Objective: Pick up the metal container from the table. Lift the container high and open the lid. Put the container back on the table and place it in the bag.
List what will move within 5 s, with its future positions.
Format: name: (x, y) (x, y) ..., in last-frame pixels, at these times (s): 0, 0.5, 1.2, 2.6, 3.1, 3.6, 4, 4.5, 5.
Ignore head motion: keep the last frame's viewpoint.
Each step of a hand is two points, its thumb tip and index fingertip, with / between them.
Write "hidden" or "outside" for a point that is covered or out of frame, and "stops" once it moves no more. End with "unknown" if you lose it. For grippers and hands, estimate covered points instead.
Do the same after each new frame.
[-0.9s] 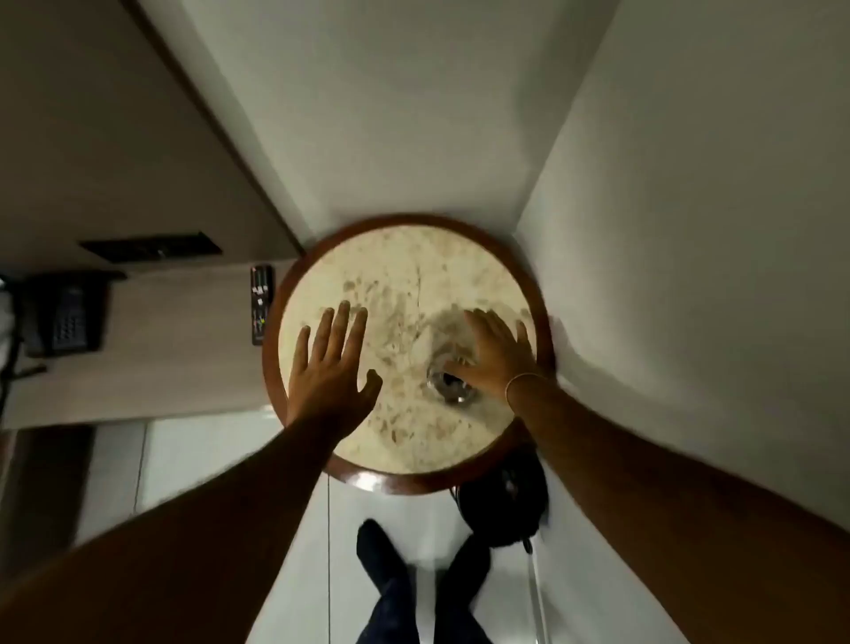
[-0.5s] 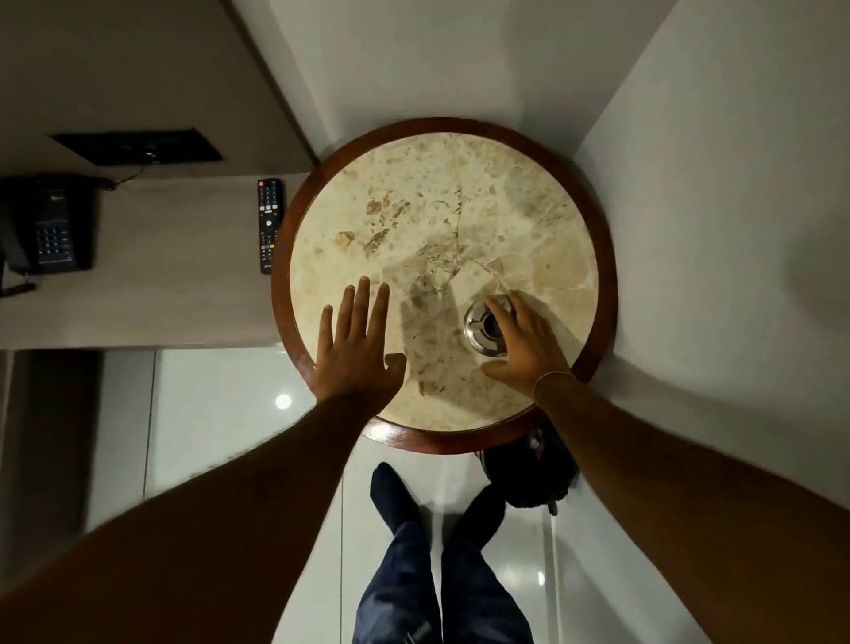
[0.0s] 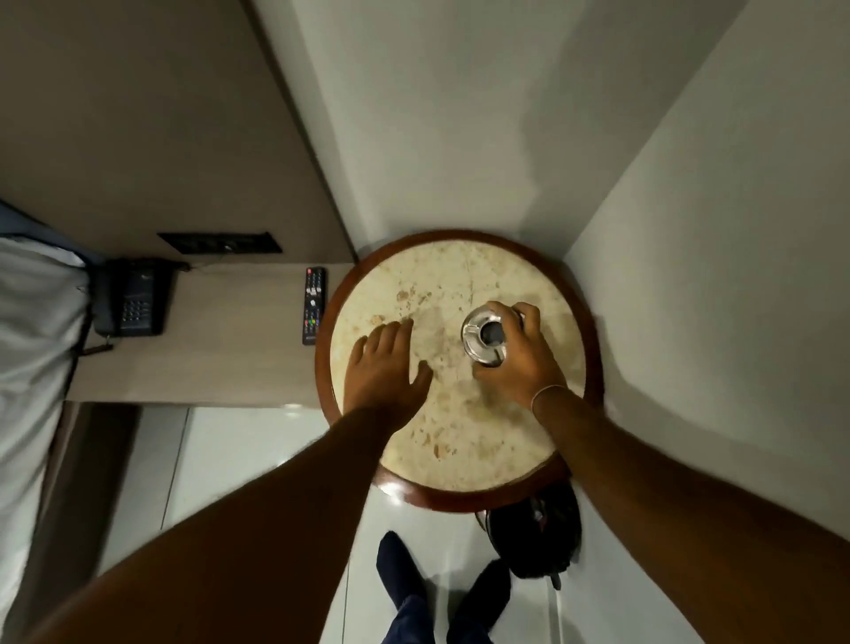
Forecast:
round metal ashtray bowl: (489, 337) hidden hidden hidden hidden (614, 484) (576, 543) (549, 545) (570, 555)
metal ashtray lid with center hole: (490, 335) hidden hidden hidden hidden (419, 372) (444, 422) (436, 426) (427, 439)
left hand: (428, 357)/(407, 314) outside unknown
right hand: (474, 371)/(486, 309) outside unknown

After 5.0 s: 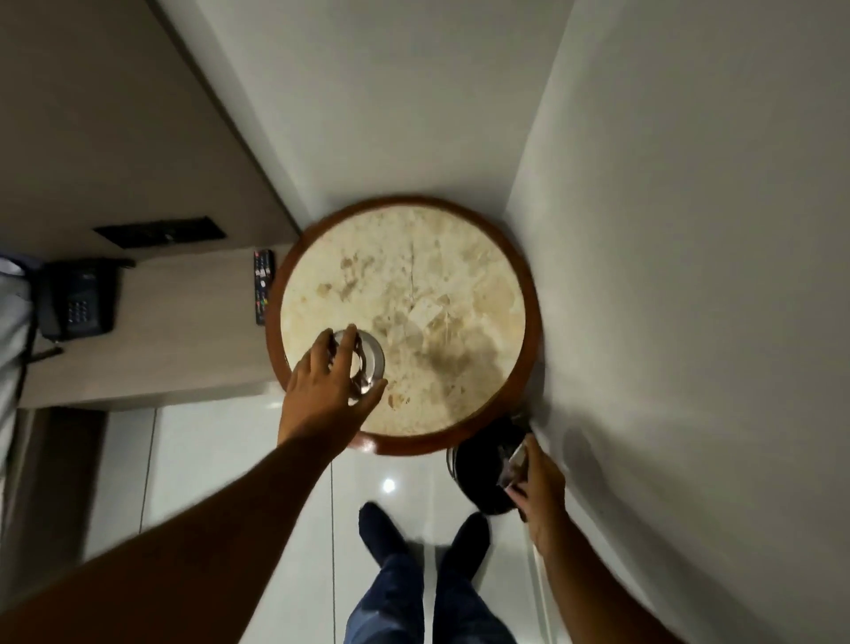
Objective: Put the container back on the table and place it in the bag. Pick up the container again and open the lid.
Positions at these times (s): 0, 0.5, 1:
round metal ashtray bowl: (514, 465) (452, 60) hidden
metal ashtray lid with center hole: (355, 361) outside hidden
left hand: (385, 379)/(348, 324) outside unknown
right hand: (523, 437)/(519, 445) outside/(447, 28) unknown

